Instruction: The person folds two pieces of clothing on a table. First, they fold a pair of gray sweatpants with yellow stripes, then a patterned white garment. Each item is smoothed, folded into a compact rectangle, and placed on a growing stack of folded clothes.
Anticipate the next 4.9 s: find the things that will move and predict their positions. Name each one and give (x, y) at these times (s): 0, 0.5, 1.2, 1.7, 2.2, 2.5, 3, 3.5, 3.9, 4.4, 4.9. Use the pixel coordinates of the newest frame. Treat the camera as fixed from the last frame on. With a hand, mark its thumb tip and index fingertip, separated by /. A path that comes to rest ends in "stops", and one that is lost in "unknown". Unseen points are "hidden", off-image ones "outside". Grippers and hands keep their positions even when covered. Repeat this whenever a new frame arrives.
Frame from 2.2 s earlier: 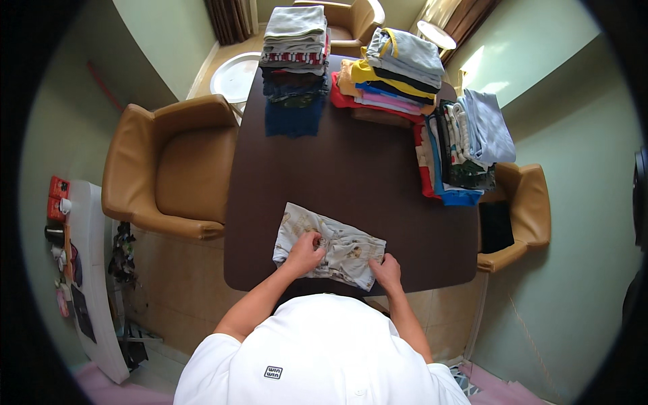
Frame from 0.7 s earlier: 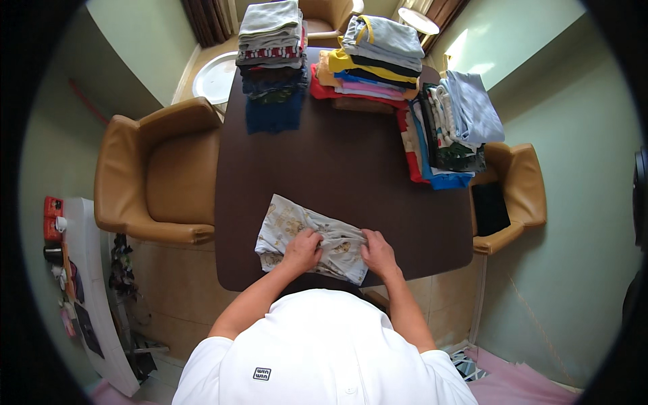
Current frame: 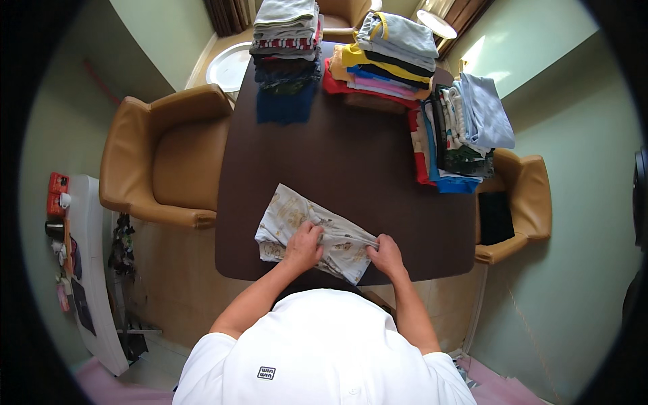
patterned white garment: (315, 234) (313, 233) (310, 232) (306, 229) (291, 224) (294, 230) (288, 228) (294, 227) (301, 225) (302, 223) (318, 210)
left hand: (321, 246)/(322, 234) (346, 290)/(354, 270) (355, 278)/(355, 269) (340, 261)/(340, 254) (291, 248)/(291, 243) (277, 241)/(275, 242) (269, 235)/(260, 230) (279, 234)/(270, 224) (281, 230)/(270, 218) (294, 208)/(291, 200) (286, 229)/(292, 223)
right hand: (369, 247)/(377, 245) (371, 245)/(371, 246) (374, 239)/(373, 246) (374, 231)/(375, 234) (314, 207)/(320, 212) (293, 196)/(299, 199) (291, 217)/(289, 206) (302, 227)/(307, 202) (321, 227)/(343, 216) (321, 223)/(324, 220) (345, 243)/(339, 237)

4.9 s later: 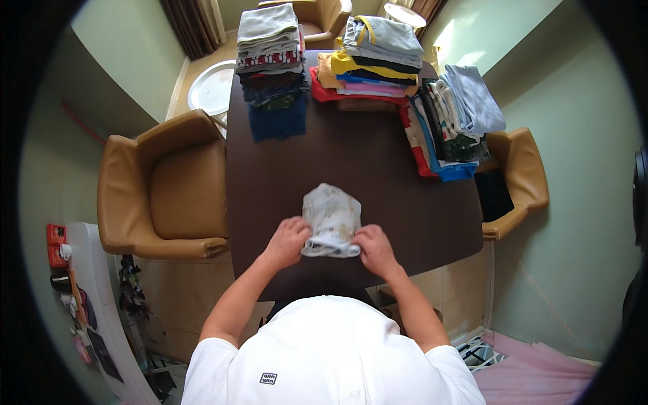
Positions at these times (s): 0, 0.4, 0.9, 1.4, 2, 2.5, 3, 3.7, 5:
patterned white garment: (331, 220) (332, 235) (323, 228) (322, 229) (317, 237) (316, 233) (318, 231) (317, 238) (338, 262)
left hand: (303, 243)/(308, 237) (313, 253)/(315, 245) (329, 247)/(327, 226) (330, 253)/(322, 227) (328, 262)/(321, 235) (327, 255)/(319, 230) (313, 245)/(300, 224) (299, 254)/(289, 253) (330, 267)/(338, 254)
right hand: (362, 246)/(356, 242) (353, 252)/(355, 243) (311, 262)/(308, 233) (308, 266)/(305, 239) (308, 275)/(303, 251) (307, 267)/(304, 243) (328, 262)/(324, 238) (343, 242)/(351, 233) (348, 263)/(343, 252)

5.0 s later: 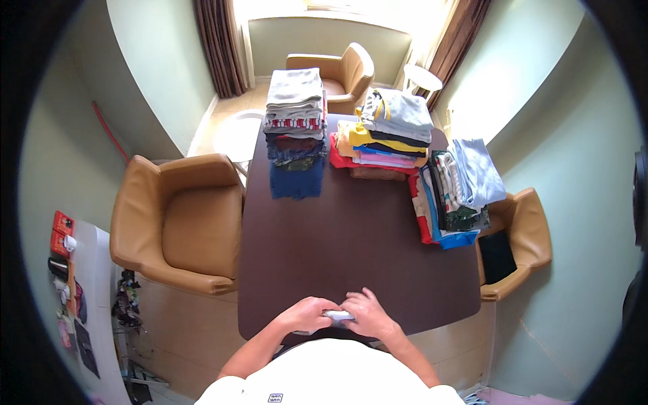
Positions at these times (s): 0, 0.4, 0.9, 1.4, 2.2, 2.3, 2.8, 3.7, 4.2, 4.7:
patterned white garment: (337, 317) (333, 315) (336, 317) (338, 313) (344, 311) (345, 312) (355, 315) (479, 201) (495, 157) (483, 174)
left hand: (329, 320)/(338, 310) (319, 317)/(320, 308) (319, 313)/(323, 303) (321, 306)/(317, 299) (325, 294)/(322, 295) (329, 301)/(326, 302) (340, 313)/(345, 304) (308, 283)/(309, 280) stops
right hand: (346, 319)/(343, 309) (345, 316)/(345, 309) (357, 322)/(357, 313) (362, 320)/(360, 310) (370, 297)/(361, 294) (370, 302)/(361, 298) (376, 316)/(367, 309) (495, 194)/(488, 188) (514, 146)/(506, 146) (501, 171)/(498, 171)

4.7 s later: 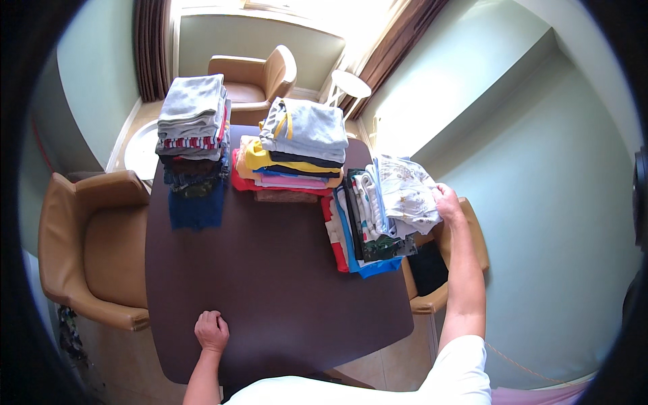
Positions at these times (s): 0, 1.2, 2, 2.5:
patterned white garment: (409, 192) (410, 190) (407, 180) (402, 184)
right hand: (430, 189)/(426, 189) (384, 188)/(399, 168) (405, 184)/(406, 186) (402, 179)/(404, 181)

